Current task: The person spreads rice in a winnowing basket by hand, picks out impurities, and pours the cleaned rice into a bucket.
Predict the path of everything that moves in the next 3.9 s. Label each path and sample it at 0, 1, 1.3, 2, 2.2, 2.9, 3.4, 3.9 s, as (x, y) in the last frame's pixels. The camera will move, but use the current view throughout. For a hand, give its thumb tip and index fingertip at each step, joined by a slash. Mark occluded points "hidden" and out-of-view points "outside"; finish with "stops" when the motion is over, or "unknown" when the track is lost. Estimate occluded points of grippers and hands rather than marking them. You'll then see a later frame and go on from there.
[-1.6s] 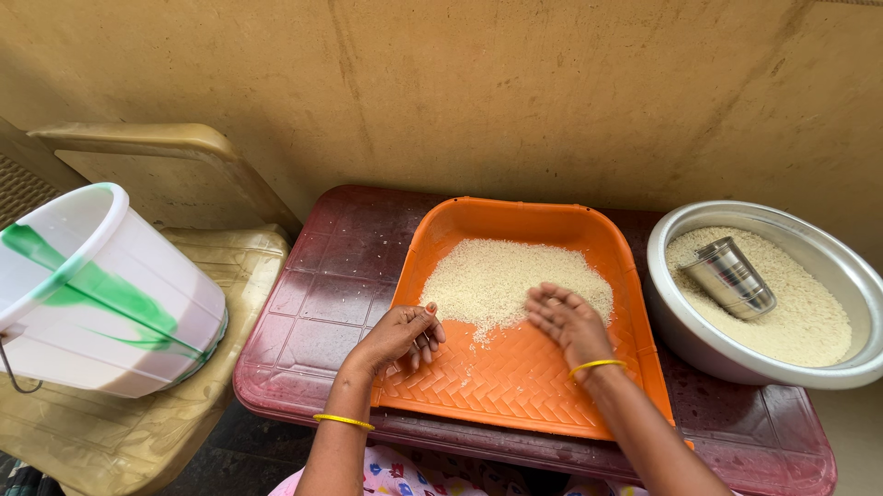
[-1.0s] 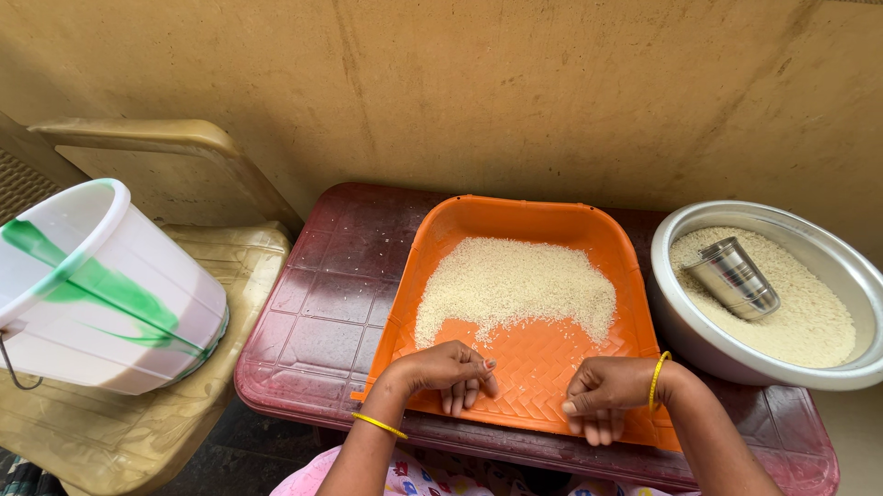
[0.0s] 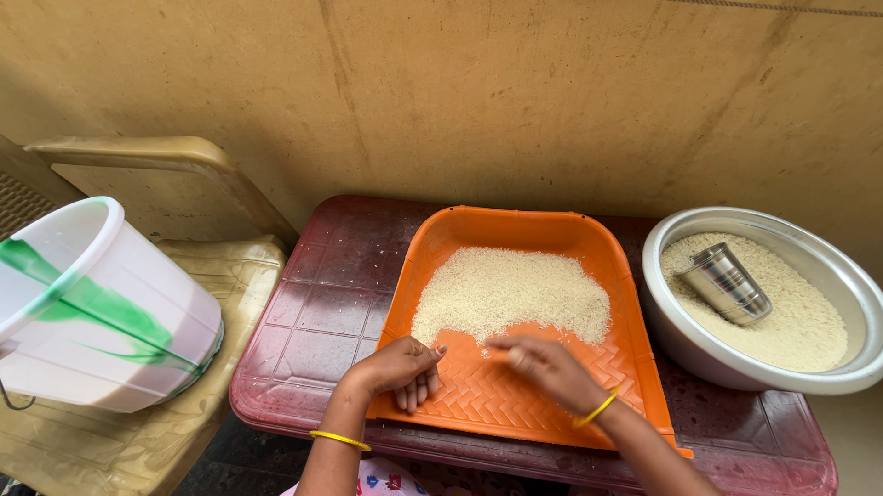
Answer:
left hand: (443, 345)/(429, 386) (438, 300)/(445, 293) (419, 339)/(437, 335) (411, 347)/(437, 334) (426, 350)/(435, 338) (401, 379)/(409, 373) (433, 355)/(434, 358) (442, 365)/(437, 365)
right hand: (513, 358)/(495, 343) (558, 294)/(542, 290) (522, 347)/(508, 330) (520, 356)/(508, 344) (519, 357)/(507, 343) (544, 328)/(528, 317) (575, 339)/(549, 328) (560, 344)/(523, 327)

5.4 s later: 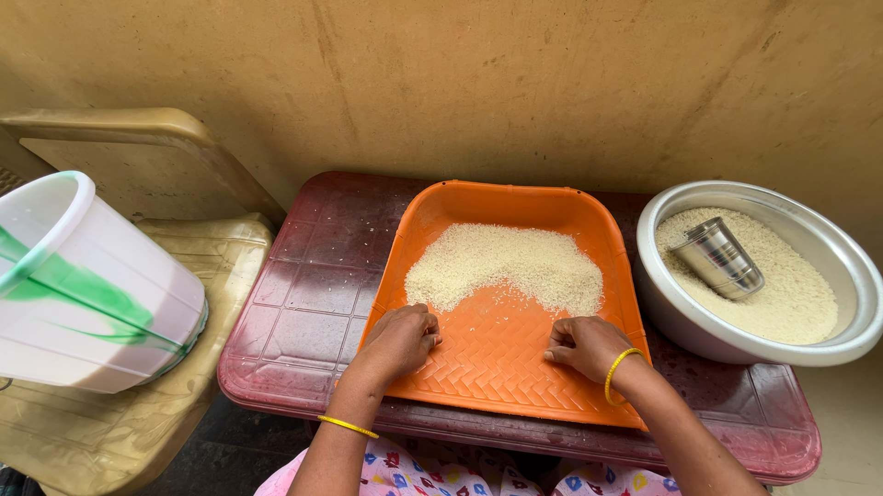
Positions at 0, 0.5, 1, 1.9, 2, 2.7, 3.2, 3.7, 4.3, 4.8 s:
left hand: (436, 340)/(431, 338) (438, 340)/(432, 338) (437, 337)/(431, 337) (433, 343)/(431, 340) (431, 347)/(431, 342) (414, 372)/(434, 341) (420, 376)/(439, 337) (431, 376)/(437, 335) (444, 317)/(434, 278) (416, 320)/(434, 280)
right hand: (547, 357)/(562, 355) (540, 359)/(556, 356) (553, 337)/(552, 340) (566, 356)/(551, 364) (563, 361)/(545, 367) (563, 362)/(552, 368) (558, 358)/(554, 360) (579, 336)/(563, 325) (530, 285)/(557, 247) (465, 339)/(469, 324)

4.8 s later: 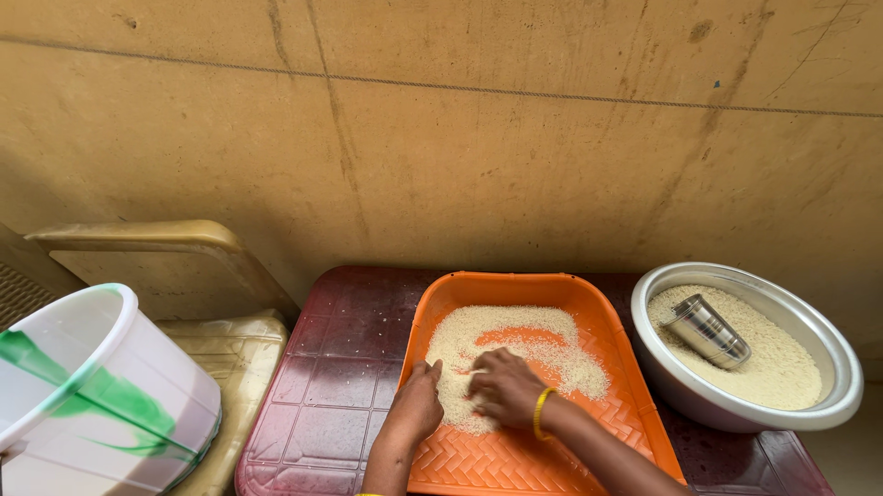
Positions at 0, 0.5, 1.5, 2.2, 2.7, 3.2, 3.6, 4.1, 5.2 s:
left hand: (422, 401)/(436, 360) (431, 395)/(451, 373) (502, 395)/(490, 353) (460, 362)/(449, 344) (532, 413)/(524, 377) (562, 475)/(563, 427) (469, 387)/(456, 352) (459, 373)/(446, 345) (452, 362)/(462, 362)
right hand: (471, 419)/(473, 403) (570, 350)/(556, 346) (542, 408)/(548, 361) (550, 354)/(541, 331) (611, 407)/(594, 412) (584, 423)/(570, 431) (580, 363)/(571, 333) (467, 429)/(458, 415) (577, 354)/(562, 340)

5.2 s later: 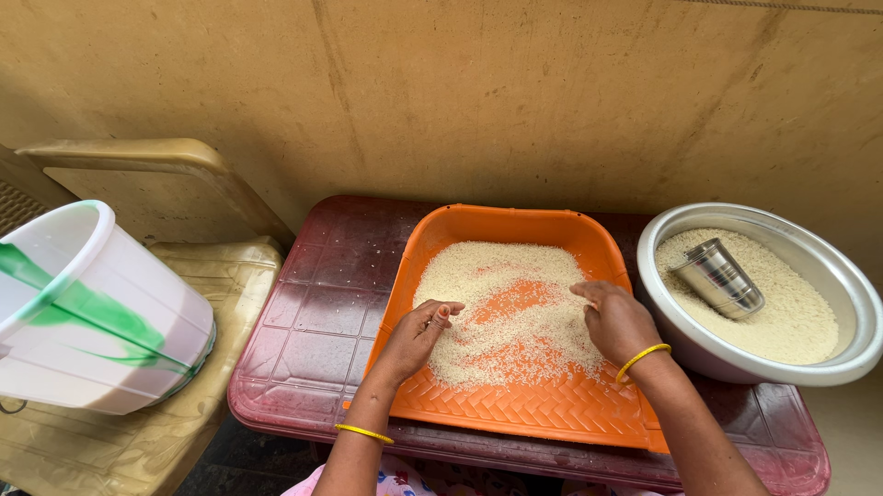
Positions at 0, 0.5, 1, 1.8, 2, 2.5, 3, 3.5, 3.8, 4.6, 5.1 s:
orange plastic winnowing basket: (515, 324) (515, 324) (515, 324) (515, 324) (510, 342) (465, 336) (455, 358) (438, 334) (431, 329) (477, 343) (481, 339)
left hand: (449, 309)/(462, 309) (429, 296)/(428, 277) (427, 298)/(426, 283) (510, 340)/(504, 303) (481, 360)/(475, 389) (477, 397)/(451, 374) (340, 440)/(355, 405) (360, 414)/(364, 378) (336, 400)/(353, 359) (336, 302)/(376, 295) (311, 338)/(362, 314)
right hand: (586, 307)/(572, 291) (445, 375)/(437, 354) (583, 303)/(572, 279) (644, 368)/(660, 347) (613, 363)/(611, 358) (558, 384)/(552, 370) (620, 314)/(565, 324) (537, 384)/(535, 360) (584, 351)/(554, 339) (608, 356)/(569, 335) (640, 353)/(576, 338)

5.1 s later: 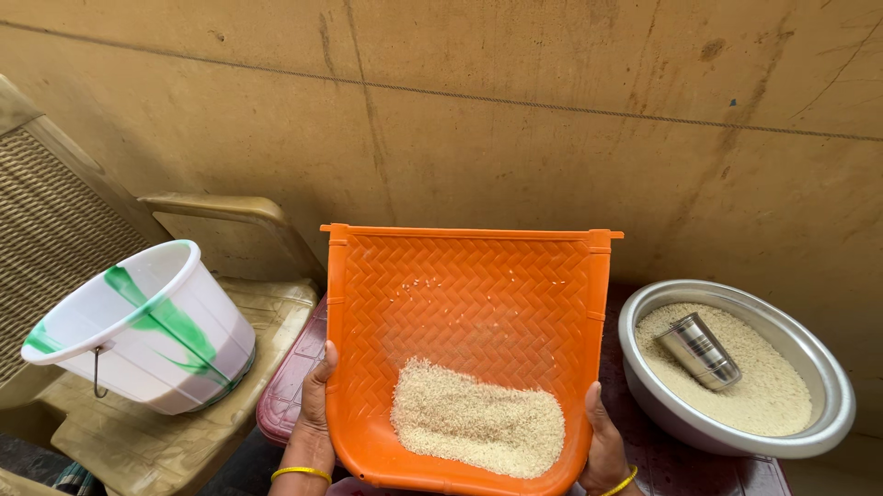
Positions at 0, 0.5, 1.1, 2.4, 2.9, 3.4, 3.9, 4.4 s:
orange plastic winnowing basket: (465, 358) (476, 362) (472, 365) (473, 322) (474, 317) (468, 376) (477, 395) (476, 383)
left hand: (334, 342)/(376, 331) (374, 311)/(404, 319) (366, 342)/(396, 349) (348, 314)/(379, 314) (354, 297)/(387, 293) (367, 360)/(393, 366) (384, 369)/(380, 381) (409, 333)/(412, 321)
right hand: (596, 382)/(548, 367) (594, 391)/(557, 373) (592, 388)/(557, 375) (618, 340)/(572, 326) (610, 322)/(563, 318) (579, 374)/(543, 377) (587, 383)/(571, 397) (587, 367)/(589, 365)

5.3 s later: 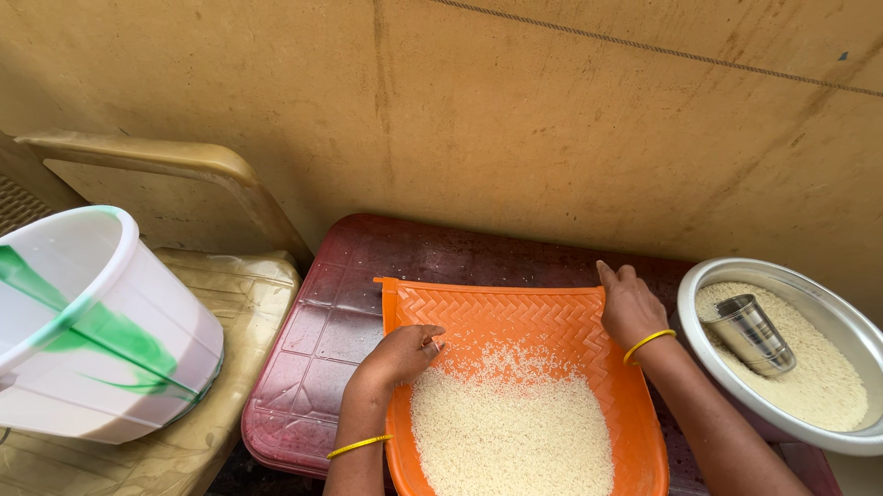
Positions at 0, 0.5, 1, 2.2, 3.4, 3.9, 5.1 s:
left hand: (441, 346)/(439, 329) (441, 349)/(438, 334) (439, 346)/(437, 330) (438, 341)/(435, 323) (440, 321)/(435, 324) (442, 333)/(436, 324) (464, 383)/(464, 359)
right hand: (622, 304)/(597, 268) (615, 307)/(597, 272) (603, 309)/(584, 286) (547, 335)/(528, 319) (437, 377)/(425, 356) (597, 344)/(583, 328) (607, 374)/(583, 360)

